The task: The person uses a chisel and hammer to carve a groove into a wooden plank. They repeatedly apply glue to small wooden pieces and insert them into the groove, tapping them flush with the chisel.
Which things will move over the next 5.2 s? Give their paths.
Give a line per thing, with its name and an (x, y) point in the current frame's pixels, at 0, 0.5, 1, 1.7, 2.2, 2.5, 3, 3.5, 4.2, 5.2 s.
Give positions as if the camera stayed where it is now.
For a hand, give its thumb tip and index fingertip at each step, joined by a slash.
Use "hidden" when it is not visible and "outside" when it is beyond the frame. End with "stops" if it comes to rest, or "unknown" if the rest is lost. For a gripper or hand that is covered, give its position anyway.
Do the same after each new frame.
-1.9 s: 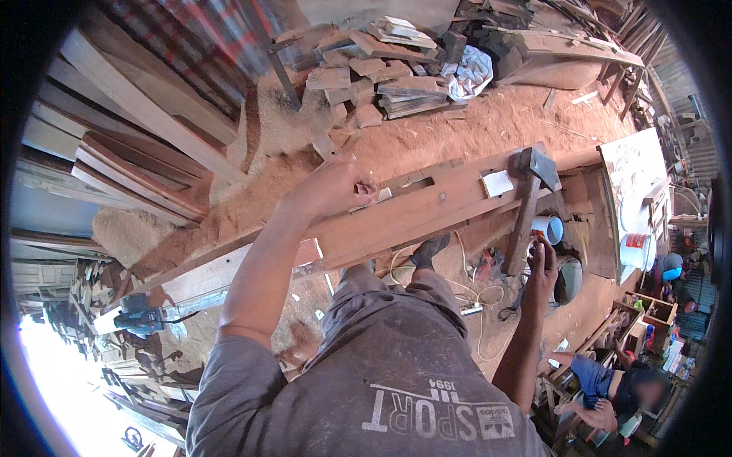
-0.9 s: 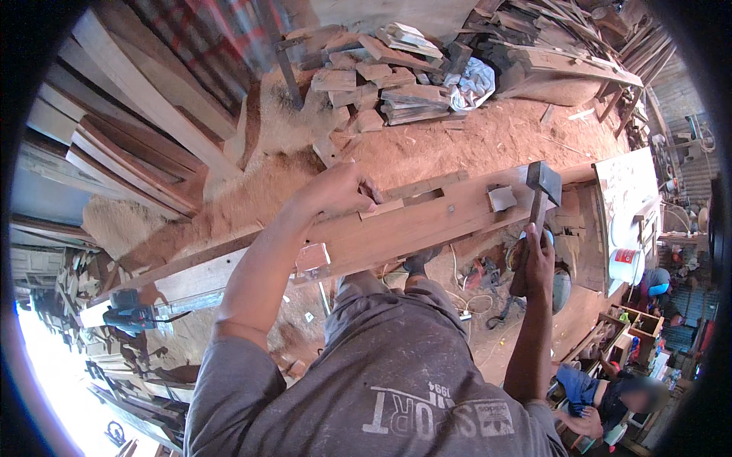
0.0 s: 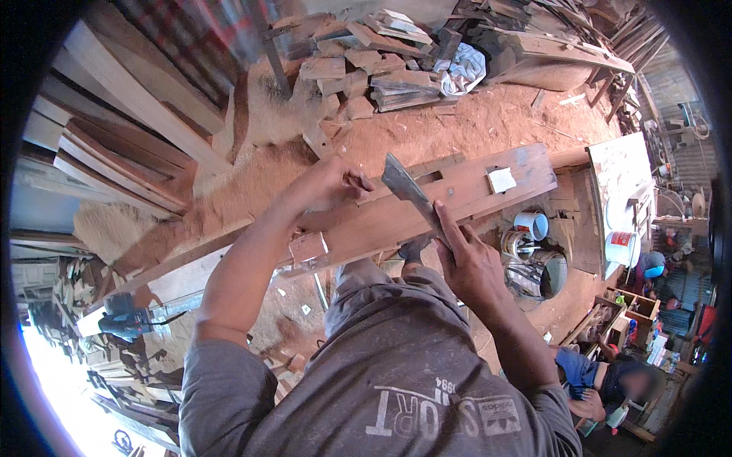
hatchet with wooden handle: (419, 200) (421, 201) (434, 200) (430, 201) (404, 210) (398, 208) (478, 187) (525, 173) (528, 200) (530, 165)
left hand: (356, 193)/(368, 187) (362, 189)/(369, 183) (382, 250)/(379, 192) (370, 202)/(367, 184) (357, 192)/(366, 184) (347, 190)/(362, 183) (364, 204)/(364, 186) (415, 265)/(372, 212) (419, 258)/(388, 238) (408, 246)/(385, 197)
right hand: (437, 247)/(442, 204) (438, 247)/(445, 205) (445, 225)/(441, 207) (440, 243)/(448, 201) (428, 259)/(428, 213) (418, 255)/(418, 211) (470, 229)/(476, 204) (528, 227)/(540, 204) (544, 223)/(561, 199) (525, 195)/(541, 170)

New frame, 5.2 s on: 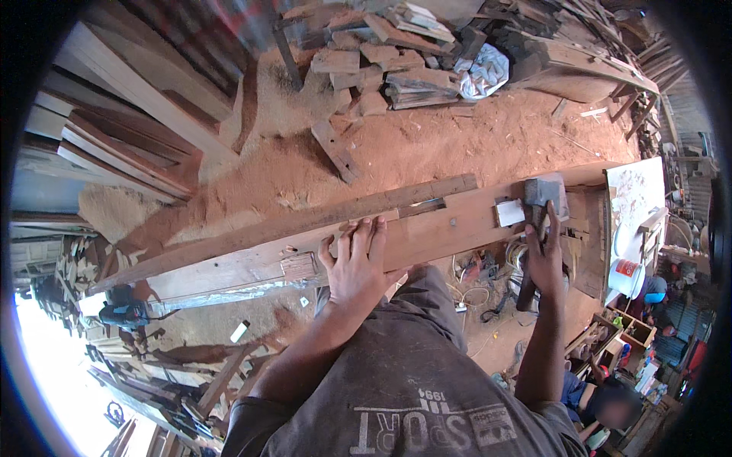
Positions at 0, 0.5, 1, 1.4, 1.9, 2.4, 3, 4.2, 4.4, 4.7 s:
hatchet with wooden handle: (540, 217) (529, 228) (397, 246) (427, 240) (542, 230) stops
left hand: (403, 270)/(382, 221) (371, 211)/(371, 204) (365, 213)/(367, 205) (360, 211)/(361, 195) (393, 270)/(376, 216) (381, 264)/(375, 227) (338, 330)/(322, 321) outside outside outside
right hand: (532, 227)/(552, 202) (515, 235)/(520, 231) (417, 270)/(425, 231) (434, 263)/(448, 230) (537, 227)/(548, 216) (542, 231)/(549, 220) (489, 311)/(489, 317) (438, 351)/(437, 352) (452, 346)/(450, 348) (463, 311)/(460, 311)

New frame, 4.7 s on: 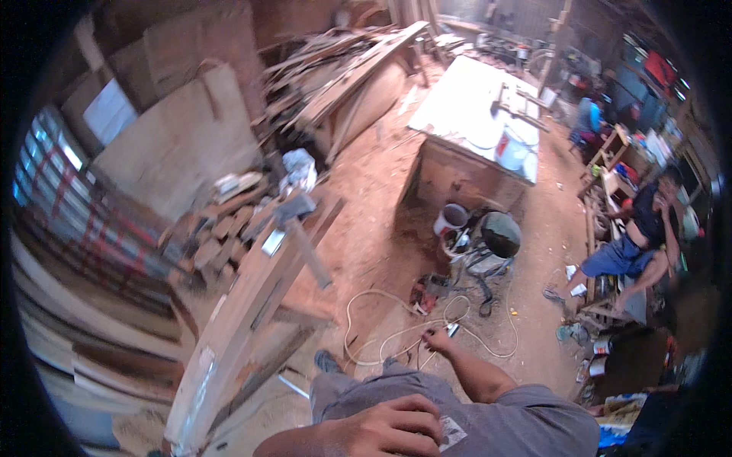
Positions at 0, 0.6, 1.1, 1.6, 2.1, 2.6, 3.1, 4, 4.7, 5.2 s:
left hand: outside (384, 400)/(373, 393) (357, 406)/(349, 400) (219, 358)/(204, 347) (216, 365)/(199, 353) (287, 371)/(284, 362) (334, 398)/(330, 392) (412, 374)/(399, 375) (425, 377)/(409, 384) (392, 358)/(384, 361)
right hand: (422, 332)/(425, 335) (454, 345)/(458, 345) (414, 335)/(414, 335) (470, 357)/(469, 360) (429, 385)/(430, 387) (437, 422)/(439, 428) (451, 423)/(454, 423) (488, 350)/(490, 368) (456, 337)/(454, 337) (421, 415)/(411, 408)

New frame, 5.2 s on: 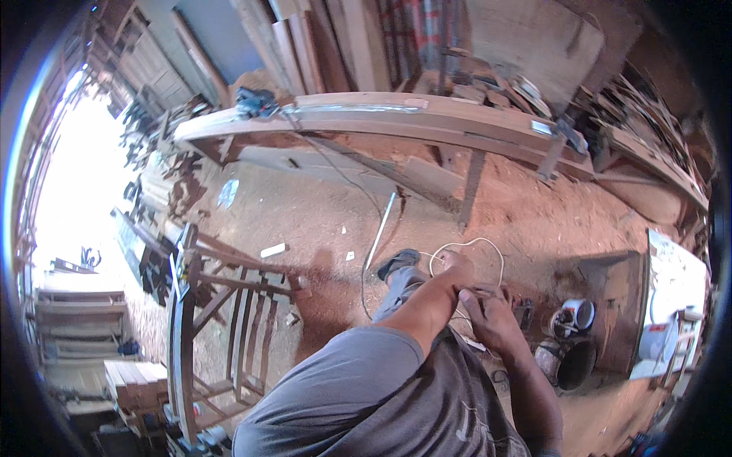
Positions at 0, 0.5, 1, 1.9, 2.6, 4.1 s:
left hand: (469, 279)/(462, 274) (441, 254)/(437, 251) (467, 268)/(462, 266) (488, 240)/(483, 239) (476, 141)/(471, 105) (475, 141)/(471, 107)
right hand: (466, 293)/(460, 288) (443, 270)/(441, 266) (466, 279)/(459, 280) (518, 226)/(518, 227) (562, 153)/(557, 164) (560, 155)/(557, 168)

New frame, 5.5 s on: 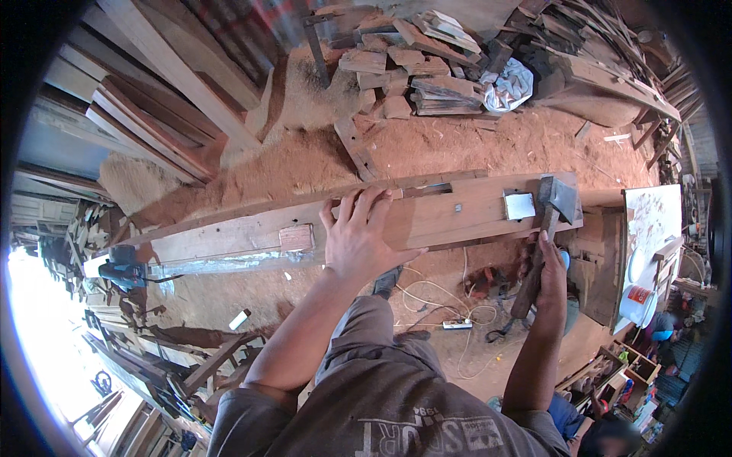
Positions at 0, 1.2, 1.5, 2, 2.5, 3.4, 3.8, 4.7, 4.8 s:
left hand: (417, 251)/(391, 198) (422, 242)/(391, 187) (420, 244)/(388, 190) (414, 242)/(387, 187) (410, 234)/(379, 179) (386, 337)/(375, 322) (467, 329)/(459, 324) (627, 442)/(627, 442) (641, 432)/(640, 433)
right hand: (543, 233)/(531, 237) (485, 346)/(478, 350) (468, 362)/(465, 363) (473, 329)/(472, 335) (444, 385)/(440, 387) (418, 414)/(413, 415) (470, 409)/(463, 409) (535, 391)/(530, 392) (553, 387)/(549, 387)

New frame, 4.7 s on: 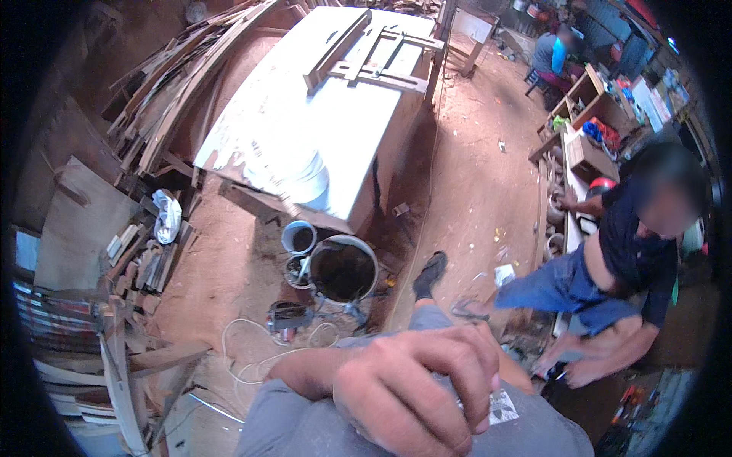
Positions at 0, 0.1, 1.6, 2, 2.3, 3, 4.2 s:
left hand: (378, 456)/(391, 456) (508, 334)/(528, 331) (569, 82)/(569, 81) (599, 95)/(601, 98) (607, 97)/(607, 100) (611, 100)/(612, 106) (645, 92)/(645, 93)
right hand: (476, 328)/(475, 332) (491, 298)/(490, 303) (612, 112)/(610, 114) (637, 115)/(637, 117) (648, 114)/(648, 118) (645, 108)/(648, 109) (644, 100)/(646, 97)

